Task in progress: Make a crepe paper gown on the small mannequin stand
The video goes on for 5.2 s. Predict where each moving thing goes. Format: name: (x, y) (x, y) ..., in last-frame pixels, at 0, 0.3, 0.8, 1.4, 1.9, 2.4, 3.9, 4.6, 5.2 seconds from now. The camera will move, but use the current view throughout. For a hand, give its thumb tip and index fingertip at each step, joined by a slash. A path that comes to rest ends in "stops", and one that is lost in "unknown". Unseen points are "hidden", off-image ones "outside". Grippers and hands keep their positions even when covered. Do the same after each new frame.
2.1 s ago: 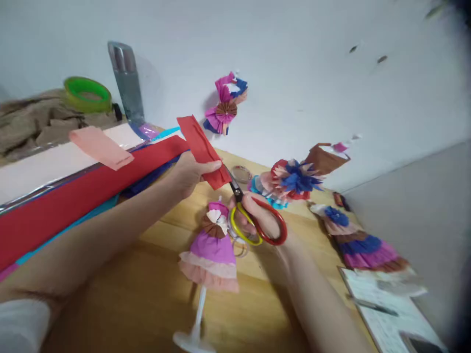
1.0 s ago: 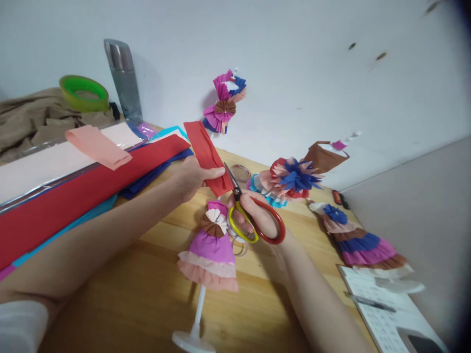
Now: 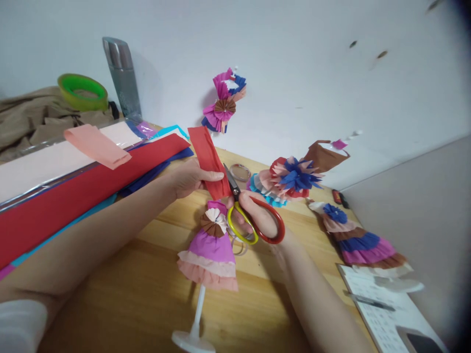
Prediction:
left hand: (229, 176)/(227, 171) (227, 163)/(226, 167) (225, 164)/(220, 163) (225, 163)/(223, 163) (225, 160)/(221, 162) (227, 165)/(222, 164) (224, 160)/(221, 162) (227, 163)/(222, 164) (224, 164)/(221, 162)

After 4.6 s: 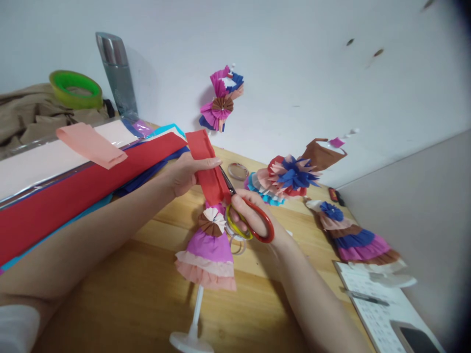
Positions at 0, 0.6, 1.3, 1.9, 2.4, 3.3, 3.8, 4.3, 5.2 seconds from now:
folded red crepe paper piece: (207, 167) (207, 168) (209, 171) (210, 174) (211, 175) (212, 180) (209, 172) (199, 161) (200, 160)
scissors with red and yellow handles: (238, 202) (239, 202) (239, 203) (238, 203) (237, 203) (238, 202) (247, 203) (256, 233) (268, 275)
thin red crepe paper offcut: hidden hidden hidden hidden hidden hidden (228, 195) (223, 166) (226, 166)
left hand: (224, 162)/(219, 163) (222, 163)/(218, 161) (223, 168)/(221, 166) (223, 172)/(222, 167) (224, 176)/(222, 172) (226, 181)/(224, 175) (224, 171)/(219, 164) (212, 150)/(206, 150) (214, 149)/(209, 149)
right hand: (231, 195)/(234, 212) (235, 193)/(227, 208) (240, 194)/(226, 206) (239, 195)/(227, 208) (237, 194)/(228, 210) (237, 195)/(237, 214) (236, 209)/(235, 207) unknown

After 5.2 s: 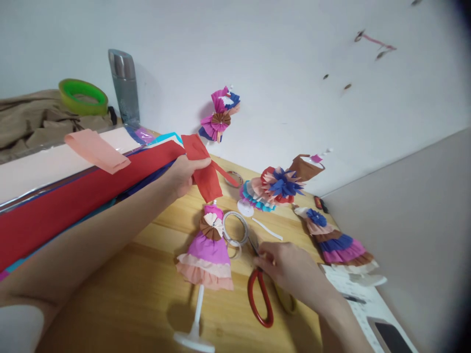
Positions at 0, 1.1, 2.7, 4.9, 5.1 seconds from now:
folded red crepe paper piece: (202, 169) (201, 173) hidden (179, 127) (183, 130)
scissors with red and yellow handles: (263, 275) (257, 293) stops
small mannequin in magenta dress with peach hem: (207, 255) (207, 255) (207, 255) hidden (229, 185)
thin red crepe paper offcut: (226, 175) hidden (238, 226) hidden (248, 238)
left hand: (216, 159)/(211, 159) (216, 174)/(208, 167) unknown

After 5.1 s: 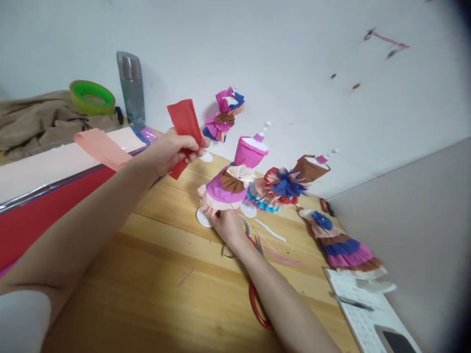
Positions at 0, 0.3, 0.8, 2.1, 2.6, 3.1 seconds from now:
folded red crepe paper piece: (187, 129) (202, 157) (213, 184) (209, 179) (206, 162) (202, 139)
left hand: (199, 150)/(205, 146) (207, 182)/(207, 172) (206, 207)/(202, 193) (209, 202)/(199, 188) unknown
right hand: (208, 210)/(208, 216) (207, 214)/(209, 218) (218, 243)/(218, 244) (229, 205)/(227, 198) (242, 212)/(230, 204) (266, 191)/(250, 171)

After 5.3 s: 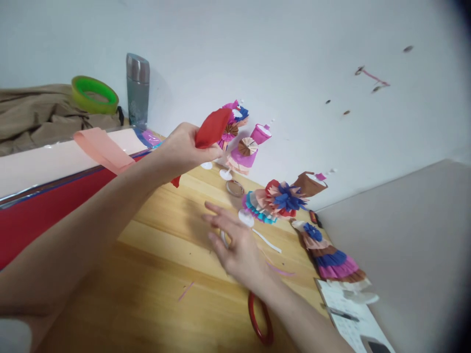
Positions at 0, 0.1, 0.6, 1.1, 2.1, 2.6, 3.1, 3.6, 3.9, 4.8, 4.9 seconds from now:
folded red crepe paper piece: hidden (222, 158) (246, 248) (218, 274) (224, 271) (225, 270) (223, 269) (224, 275) (225, 270) (221, 271) (218, 275)
right hand: (208, 233)/(198, 217) (212, 249)/(211, 224) (233, 249)/(236, 250) (230, 263)/(229, 267) (233, 270)/(231, 272) (231, 267)/(234, 268) (234, 267)/(235, 269) (240, 268)/(239, 272) (237, 268)/(239, 267) stops

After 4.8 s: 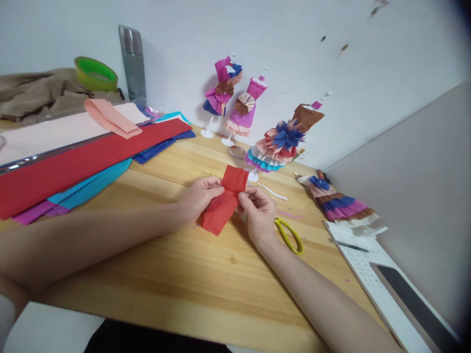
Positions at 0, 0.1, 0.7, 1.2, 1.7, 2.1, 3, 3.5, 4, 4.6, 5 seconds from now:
folded red crepe paper piece: (226, 200) (224, 203) (223, 213) (222, 211) (221, 208) (221, 211) (224, 208) (220, 205) (238, 194) (228, 191) (238, 182)
left hand: (228, 191)/(226, 191) (227, 191)/(229, 188) (236, 193)/(229, 203) (237, 198)/(230, 202) (233, 191)/(229, 196) (234, 191)/(227, 200) (235, 196)/(229, 194) (229, 185)/(225, 189) (226, 189)/(226, 173) (223, 176)/(220, 178) (223, 171)/(221, 172)
right hand: (239, 193)/(241, 195) (240, 193)/(241, 193) (246, 196)/(236, 196) (235, 194)/(235, 201) (239, 191)/(238, 203) (236, 193)/(238, 204) (237, 193)/(237, 199) (229, 200)/(229, 195) (248, 185)/(247, 190) (237, 193)/(242, 195) (255, 181)/(260, 183)

